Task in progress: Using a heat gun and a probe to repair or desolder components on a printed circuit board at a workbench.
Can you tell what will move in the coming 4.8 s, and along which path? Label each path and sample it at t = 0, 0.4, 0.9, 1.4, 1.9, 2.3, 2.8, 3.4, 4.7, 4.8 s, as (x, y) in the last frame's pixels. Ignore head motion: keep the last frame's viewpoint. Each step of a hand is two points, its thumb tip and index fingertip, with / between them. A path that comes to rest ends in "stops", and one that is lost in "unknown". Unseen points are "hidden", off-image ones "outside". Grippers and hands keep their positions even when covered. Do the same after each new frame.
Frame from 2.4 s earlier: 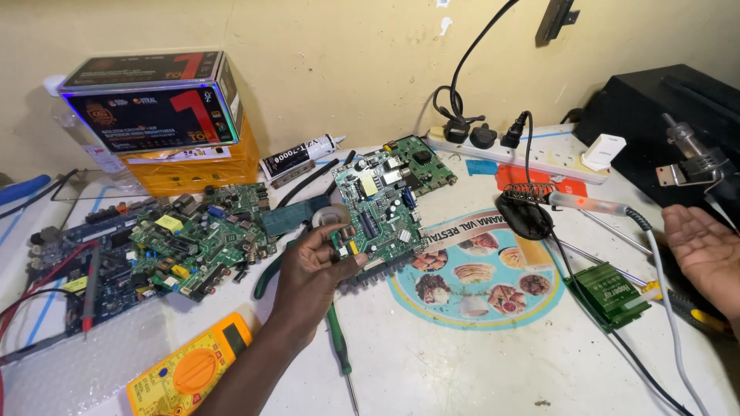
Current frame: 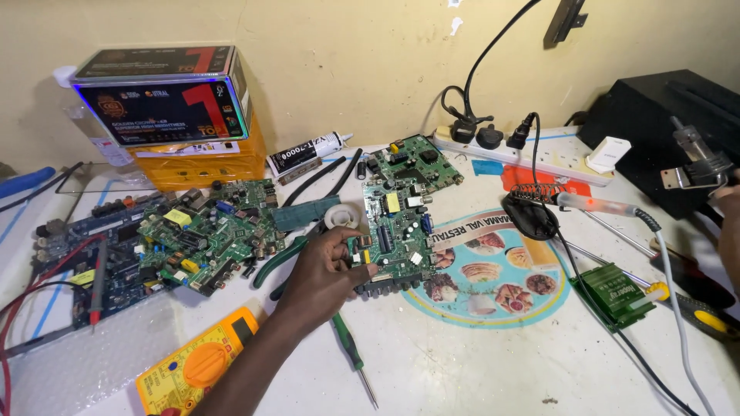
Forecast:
green circuit board with yellow transformer and row of jacks: (395, 235) (395, 236) (396, 235) (395, 236) (399, 235) (398, 246) (387, 249) (452, 297) (448, 291) (444, 288)
soldering iron with translucent handle: (580, 202) (580, 202) (580, 202) (580, 202) (580, 202) (588, 207) (675, 173) (600, 236) (498, 254) (495, 250)
left hand: (377, 268)/(367, 233) (377, 267)/(370, 231) (378, 267)/(371, 230) (378, 265)/(371, 233) (380, 265)/(371, 234) (373, 270)/(373, 232) (358, 266)/(366, 230) (417, 305)/(431, 263) (369, 276)/(382, 279) (372, 279)/(382, 280)

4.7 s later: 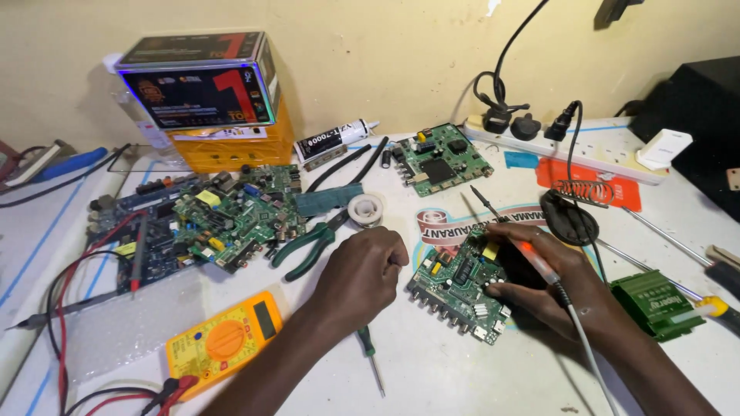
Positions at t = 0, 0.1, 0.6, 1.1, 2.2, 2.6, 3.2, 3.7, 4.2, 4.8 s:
green circuit board with yellow transformer and row of jacks: (466, 283) (462, 280) (459, 272) (465, 273) (461, 276) (459, 273) (469, 287) (469, 287) (480, 280) (479, 238)
green circuit board with yellow transformer and notched edge: (229, 220) (229, 220) (229, 220) (229, 220) (231, 230) (237, 217) (358, 186) (404, 223) (392, 235) (370, 228)
soldering iron with translucent handle: (526, 250) (523, 245) (522, 231) (526, 235) (542, 247) (537, 244) (524, 224) (541, 251) (541, 232) (585, 255)
yellow multimeter: (224, 340) (224, 340) (224, 340) (224, 340) (213, 395) (219, 369) stops
left hand: (388, 263)/(401, 267) (391, 266)/(401, 268) (392, 256)/(403, 252) (244, 212)/(214, 183) (220, 235)/(215, 266) (216, 227)/(189, 212) (331, 250)/(298, 209) (384, 284)/(377, 233) (400, 284)/(337, 301) (385, 276)/(344, 296)
right hand: (489, 288)/(488, 226) (486, 287)/(487, 223) (485, 273)/(491, 210) (497, 254)/(494, 213) (519, 249)/(506, 228) (516, 249)/(503, 228) (481, 232)/(478, 195) (485, 267)/(504, 222) (483, 291)/(501, 222) (535, 264)/(535, 237)

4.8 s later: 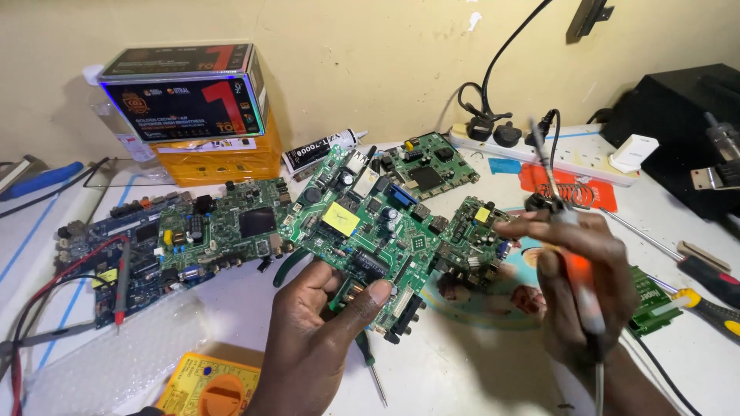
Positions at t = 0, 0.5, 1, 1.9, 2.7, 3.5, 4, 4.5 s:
green circuit board with yellow transformer and row of jacks: (474, 243) (474, 243) (474, 243) (474, 243) (480, 227) (454, 237) (452, 209) (425, 211)
green circuit board with yellow transformer and notched edge: (367, 237) (309, 208) (284, 217) (260, 218) (256, 207) (272, 222) (386, 266) (420, 296)
soldering iron with translucent handle: (575, 257) (650, 237) outside (611, 217) stops
left hand: (383, 285)/(343, 307) (333, 258)/(315, 263) (311, 251)/(277, 260) (283, 243)/(279, 241) (282, 237)/(244, 274) (294, 245)/(283, 261) (400, 293)/(363, 265) (435, 321)/(383, 287)
right hand: (531, 266)/(529, 241) (632, 240)/(625, 181) outside (578, 249)/(576, 232) (389, 214)/(388, 212) (458, 267)/(448, 239) (448, 251)/(439, 228) (455, 206)/(435, 193)

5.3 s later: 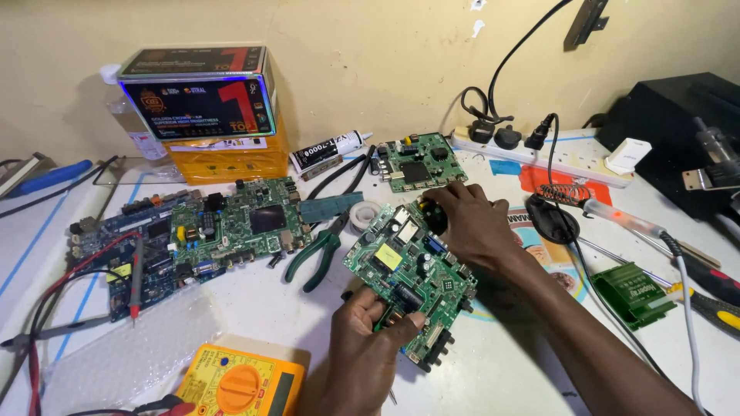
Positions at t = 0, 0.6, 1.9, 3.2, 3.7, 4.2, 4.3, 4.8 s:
green circuit board with yellow transformer and row of jacks: (437, 214) (414, 160) (435, 162) stops
green circuit board with yellow transformer and notched edge: (410, 277) (442, 299) (418, 278) (436, 262) (439, 257) (432, 259) stops
black heat gun: (719, 159) (719, 159) (719, 159) (719, 159) (714, 160) (710, 161) (609, 172) (547, 220)
green-handled screwdriver probe: (348, 297) (348, 297) (348, 297) (348, 297) (348, 297) (336, 310) (335, 312) (361, 280)
left hand: (422, 312)/(377, 284) (439, 321)/(401, 279) (419, 291)/(400, 293) (425, 306)/(406, 274) (443, 325)/(418, 274) (304, 308)/(345, 287) (309, 308)/(342, 296) (351, 297)/(343, 246)
right hand: (432, 229)/(426, 195) (400, 166)/(420, 138) outside unknown

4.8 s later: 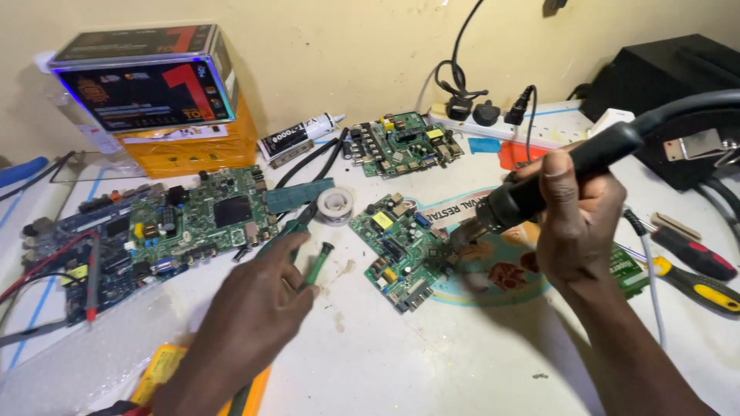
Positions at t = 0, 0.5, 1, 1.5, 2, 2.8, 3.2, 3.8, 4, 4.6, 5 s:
black heat gun: (526, 199) (515, 201) (501, 208) (497, 208) (499, 210) (493, 213) (489, 217) (490, 215) stops
green-handled screwdriver probe: (312, 273) (380, 236) (387, 273) (391, 279) stops
left hand: (314, 289)/(307, 235) (399, 251)/(397, 242) (409, 274)/(400, 266) (406, 275)/(415, 262) (408, 280)/(410, 270) stops
right hand: (556, 156)/(523, 176) (534, 162)/(511, 184) (516, 168)/(500, 188) (511, 173)/(495, 190) (510, 172)/(497, 189) (503, 177)/(491, 194) (494, 183)/(497, 203) (486, 188)/(493, 206) (488, 189)/(493, 206) (493, 187)/(497, 202) (499, 183)/(500, 202)

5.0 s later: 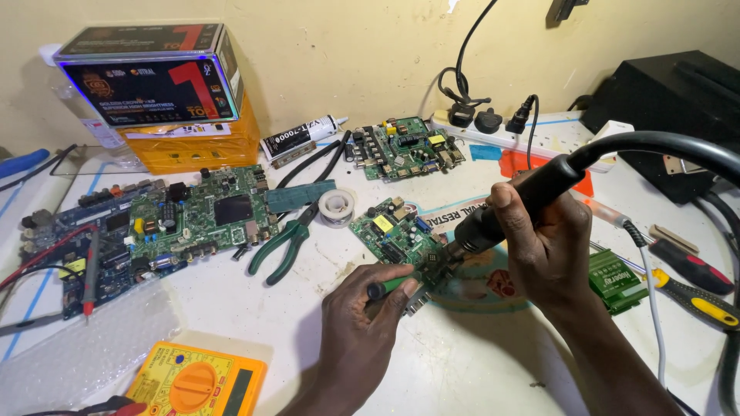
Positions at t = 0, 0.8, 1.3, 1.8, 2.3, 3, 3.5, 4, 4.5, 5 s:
black heat gun: (495, 220) (498, 216) (511, 180) (500, 163) (498, 171) (488, 174) (488, 182) (488, 188) stops
right hand: (502, 189)/(502, 208) (504, 181)/(508, 211) (506, 114)/(509, 157) (510, 73)/(503, 139) (490, 89)/(493, 149) (472, 105)/(483, 161) (470, 112)/(481, 164) stops

